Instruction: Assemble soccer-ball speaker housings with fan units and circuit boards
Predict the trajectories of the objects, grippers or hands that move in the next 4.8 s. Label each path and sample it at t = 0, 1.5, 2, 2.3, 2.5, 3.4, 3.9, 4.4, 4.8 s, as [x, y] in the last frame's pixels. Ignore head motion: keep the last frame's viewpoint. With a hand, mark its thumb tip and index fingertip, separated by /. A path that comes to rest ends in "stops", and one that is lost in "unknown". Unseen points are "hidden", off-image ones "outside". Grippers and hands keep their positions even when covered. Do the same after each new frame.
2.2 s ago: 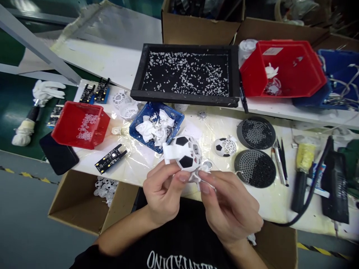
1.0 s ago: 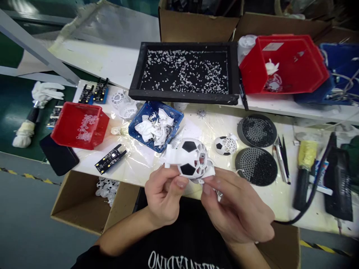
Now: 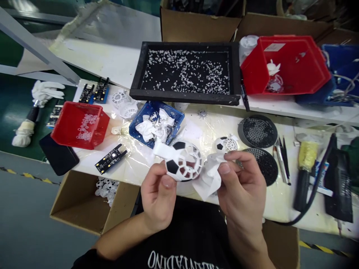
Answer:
soccer-ball housing shell: [183, 161] [185, 158] [186, 158] [188, 158] [182, 154] [189, 158] [182, 149] [175, 150] [183, 162]
white wiping cloth: [209, 176] [199, 184] [199, 173] [201, 173] [197, 178] [199, 182] [199, 185] [253, 135] [219, 118]
left hand: [166, 174]/[170, 171] [177, 178]/[181, 175] [179, 177]/[183, 173] [183, 176]/[188, 170] [172, 169]/[177, 169] [172, 174]/[175, 175] [167, 150]/[173, 153] [161, 150]/[166, 150] [164, 161]/[170, 165]
right hand: [220, 165]/[224, 158] [201, 188]/[199, 185] [200, 183]/[196, 178] [202, 180]/[195, 174] [206, 185]/[201, 179] [204, 186]/[203, 179] [211, 189]/[208, 185] [255, 141]/[288, 129] [216, 151]/[222, 125]

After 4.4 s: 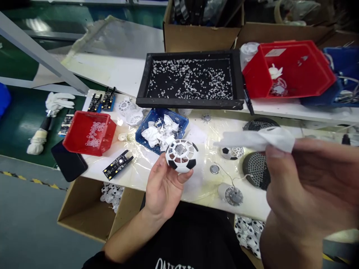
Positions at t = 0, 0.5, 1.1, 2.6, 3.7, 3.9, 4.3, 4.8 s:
soccer-ball housing shell: [181, 155] [190, 167] [208, 144] [200, 138] stops
white wiping cloth: [259, 139] [223, 122] stops
left hand: [168, 157]/[173, 157] [171, 167]/[177, 171] [191, 191]/[194, 195] [235, 215]/[230, 195] [225, 204]/[233, 183] [219, 203]/[232, 189] [222, 202]/[231, 199] [228, 202]/[231, 203]
right hand: [262, 146]/[295, 135] [223, 156]/[227, 130] [202, 150]/[214, 135] [251, 203]/[249, 198] [245, 195]/[245, 189] [250, 205]/[253, 199] [240, 209]/[243, 206] [242, 208]/[243, 206]

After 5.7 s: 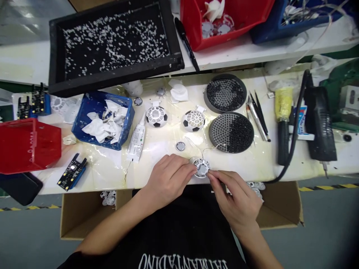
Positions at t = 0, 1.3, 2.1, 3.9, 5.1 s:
white round fan unit: [200, 168] [190, 170] [201, 177] hidden hidden
star-shaped wired plate: [202, 168] [151, 156] [147, 151] stops
black circuit board with blue battery: [72, 172] [72, 172] [72, 172] [51, 184] [177, 176]
left hand: [193, 170]/[196, 169] [141, 157]/[144, 159] [190, 187]/[189, 158] [70, 189]/[35, 172] [178, 190]/[183, 160]
right hand: [211, 175]/[209, 174] [187, 167]/[185, 164] [199, 184]/[200, 163] [182, 175]/[182, 175] [183, 171]/[183, 174]

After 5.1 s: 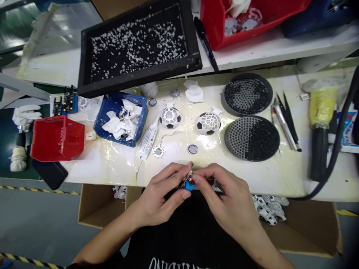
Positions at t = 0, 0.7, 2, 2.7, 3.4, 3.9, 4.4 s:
white round fan unit: hidden [219, 182] [219, 179] [233, 165] [232, 168] [230, 169] [230, 171]
black circuit board with blue battery: [188, 180] [179, 177] [177, 188] [189, 171] [193, 169] stops
left hand: [189, 195]/[196, 164] [183, 190]/[181, 157] [189, 195]/[178, 176] [192, 183]/[189, 176] [189, 182]/[186, 175] stops
right hand: [195, 176]/[195, 178] [212, 192]/[223, 163] [218, 189]/[215, 161] [222, 172]/[233, 151] [220, 178]/[234, 154] [217, 180]/[232, 155] [218, 182]/[231, 157]

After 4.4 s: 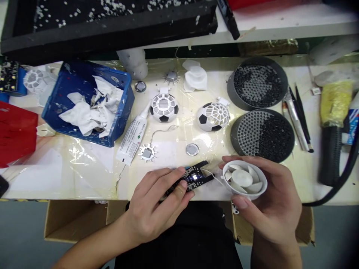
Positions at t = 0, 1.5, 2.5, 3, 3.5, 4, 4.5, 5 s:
white round fan unit: [244, 180] [237, 184] [232, 179] [232, 179] [225, 186] [219, 208] [219, 209] [216, 203]
black circuit board with blue battery: [192, 177] [183, 207] [193, 208] [74, 198] [49, 191] stops
left hand: [184, 191]/[185, 186] [176, 216]/[174, 176] [187, 213]/[191, 184] [158, 214]/[166, 193] [142, 244]/[155, 249] [212, 206]/[223, 176] [205, 206]/[231, 184] [204, 203]/[225, 191]
right hand: [226, 193]/[246, 161] [214, 187]/[227, 155] [202, 193]/[199, 200] [206, 195]/[201, 185] [237, 201]/[226, 179] [215, 184]/[208, 170] [226, 176]/[220, 179] [314, 109]/[304, 113]

